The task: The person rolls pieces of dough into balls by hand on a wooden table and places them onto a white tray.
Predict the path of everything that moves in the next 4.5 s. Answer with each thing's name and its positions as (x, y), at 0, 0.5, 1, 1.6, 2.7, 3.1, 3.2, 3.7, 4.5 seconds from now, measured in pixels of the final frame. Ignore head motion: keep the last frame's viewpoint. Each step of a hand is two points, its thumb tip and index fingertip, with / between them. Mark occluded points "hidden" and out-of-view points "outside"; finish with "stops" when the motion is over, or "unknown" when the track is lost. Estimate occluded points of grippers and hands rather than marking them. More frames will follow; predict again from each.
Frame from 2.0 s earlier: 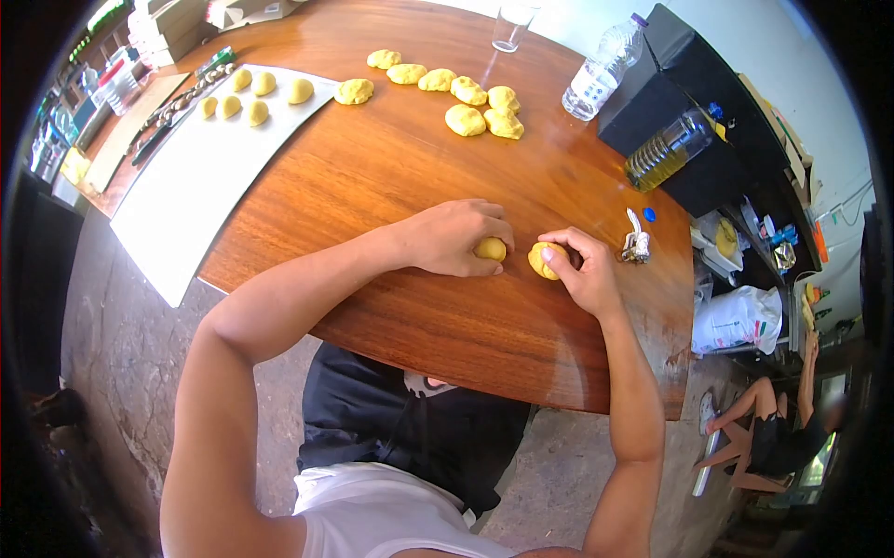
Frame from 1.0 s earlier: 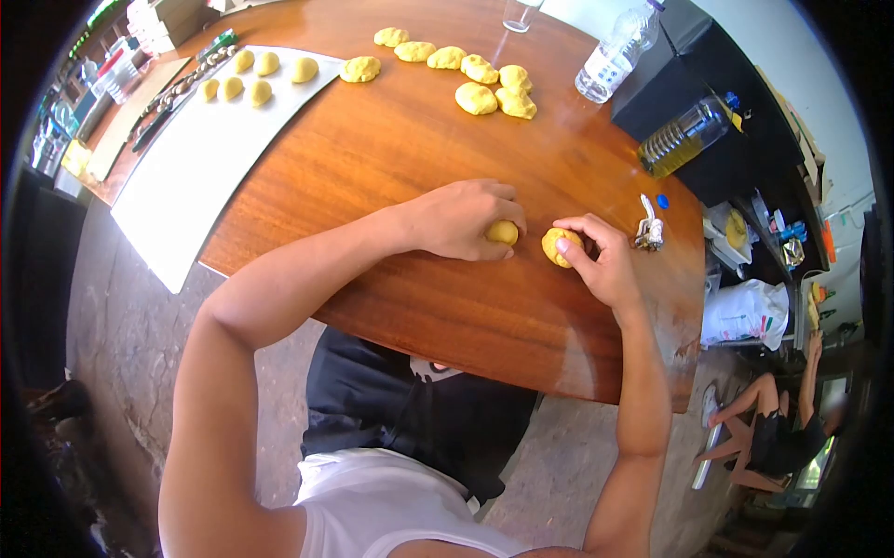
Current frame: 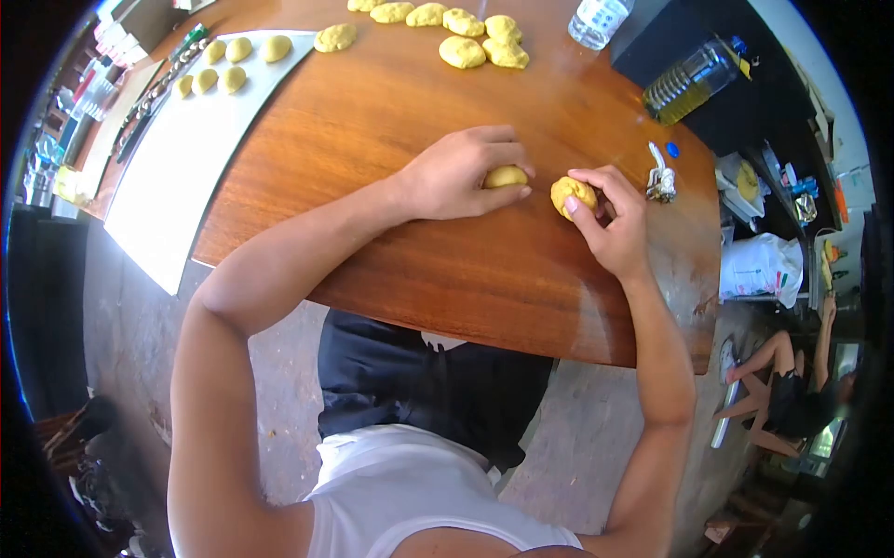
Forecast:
yellow dough ball: (506, 177) (505, 187) (499, 183) (498, 183) (497, 183) (498, 183) (499, 184) (497, 183) (496, 157)
yellow dough ball: (573, 197) (559, 191) (548, 167) stops
left hand: (518, 197)/(524, 175) (517, 210)/(526, 185) (512, 203)/(514, 182) (510, 206)/(514, 184) (509, 205)/(513, 183) (509, 205)/(513, 183) (509, 205)/(514, 183) (509, 205)/(514, 184) (510, 179)/(507, 168)
right hand: (569, 200)/(571, 177) (550, 191)/(558, 175) (527, 163)/(532, 154) (528, 163)/(532, 156) unknown

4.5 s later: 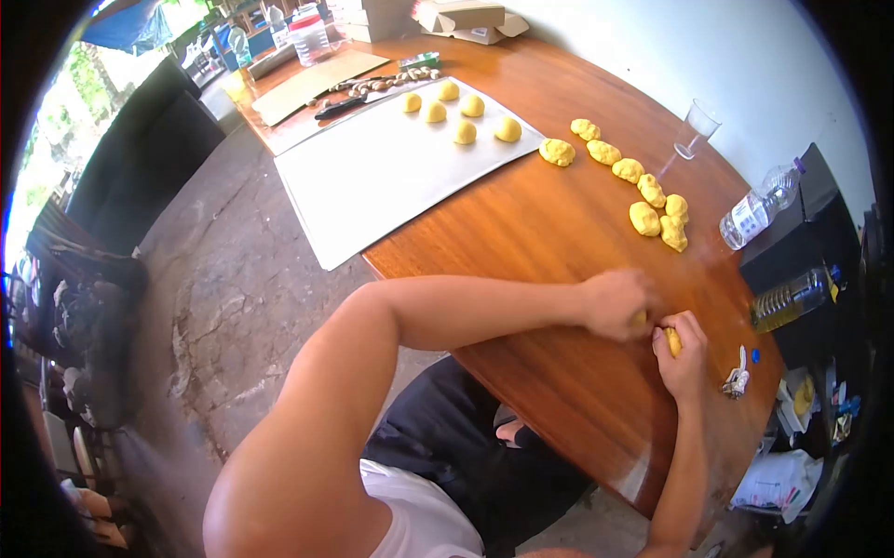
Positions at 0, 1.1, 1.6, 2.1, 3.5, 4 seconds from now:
yellow dough ball: (638, 318) (636, 292) (626, 340) (635, 304) (616, 285) (618, 287)
left hand: (641, 340)/(641, 330) (641, 310)/(637, 301) (639, 341)/(638, 333) (648, 317)/(649, 309) (633, 292)/(629, 284) (635, 296)/(627, 285)

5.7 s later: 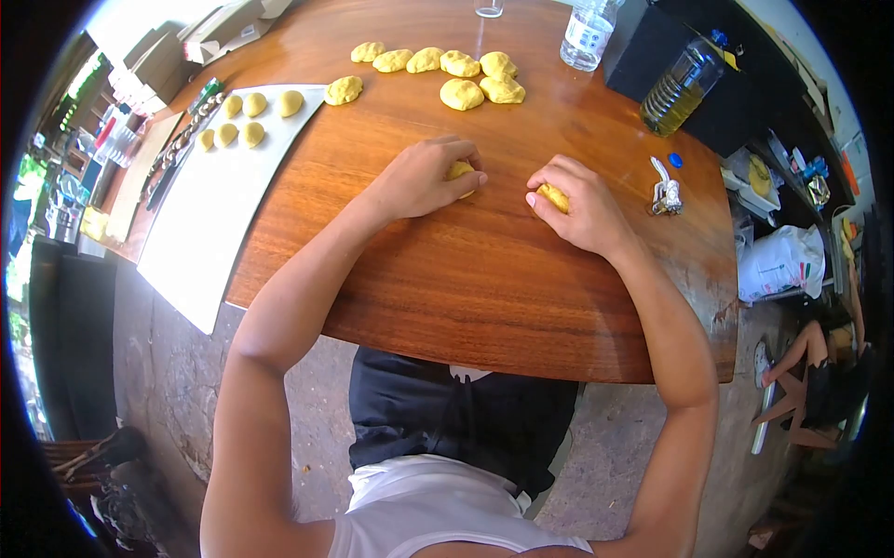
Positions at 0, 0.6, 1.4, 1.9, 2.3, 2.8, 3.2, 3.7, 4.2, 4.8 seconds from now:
yellow dough ball: (460, 176) (460, 174) (463, 177) (462, 179) (463, 180) (463, 182) (462, 183) (460, 182) (475, 199) (474, 197)
left hand: (479, 178)/(472, 169) (481, 181)/(472, 171) (481, 185)/(473, 173) (479, 188)/(472, 175) (479, 190)/(473, 175) (479, 190)/(473, 176) (478, 193)/(476, 178) (475, 192)/(474, 178) (486, 214)/(492, 193) (487, 217)/(487, 197)

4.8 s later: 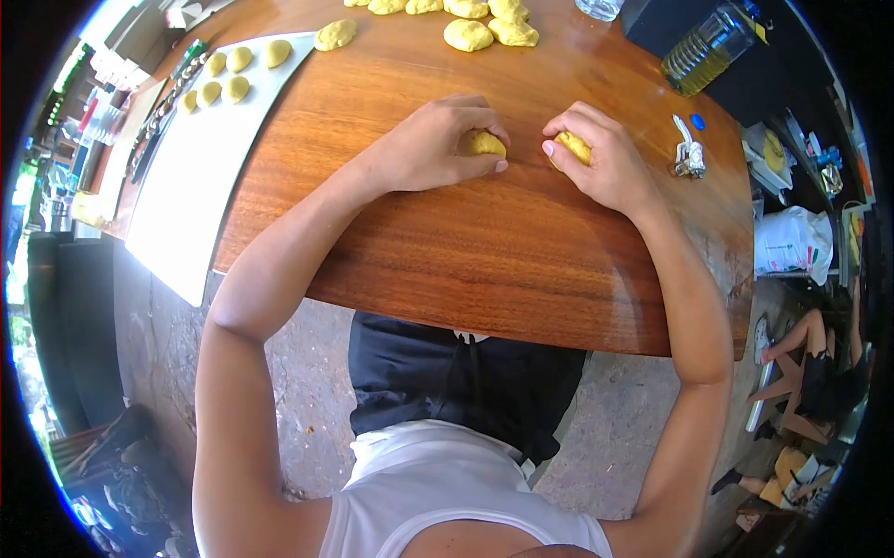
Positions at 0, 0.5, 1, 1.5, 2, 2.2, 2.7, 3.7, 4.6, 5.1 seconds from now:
yellow dough ball: (485, 144) (488, 124) (508, 177) (490, 121) (498, 169) (486, 119) (492, 150) (498, 132) stops
yellow dough ball: (571, 148) (571, 135) (553, 164) (564, 144) (552, 171) (571, 138) (564, 150) (589, 131) (574, 154) (556, 170)
left hand: (499, 166)/(499, 143) (501, 129)/(500, 115) (519, 185)/(523, 167) (507, 140)/(502, 132) (519, 176)/(513, 168) (511, 123)/(503, 119) (516, 163)/(509, 154) (524, 147)/(508, 137) stops
right hand: (548, 146)/(555, 138) (546, 137)/(558, 130) (538, 165)/(544, 154) (542, 154)/(551, 151) (535, 167)/(543, 167) (550, 135)/(561, 132) (541, 152)/(553, 151) (563, 126)/(577, 126) (545, 155)/(563, 150) (529, 169)/(548, 164)

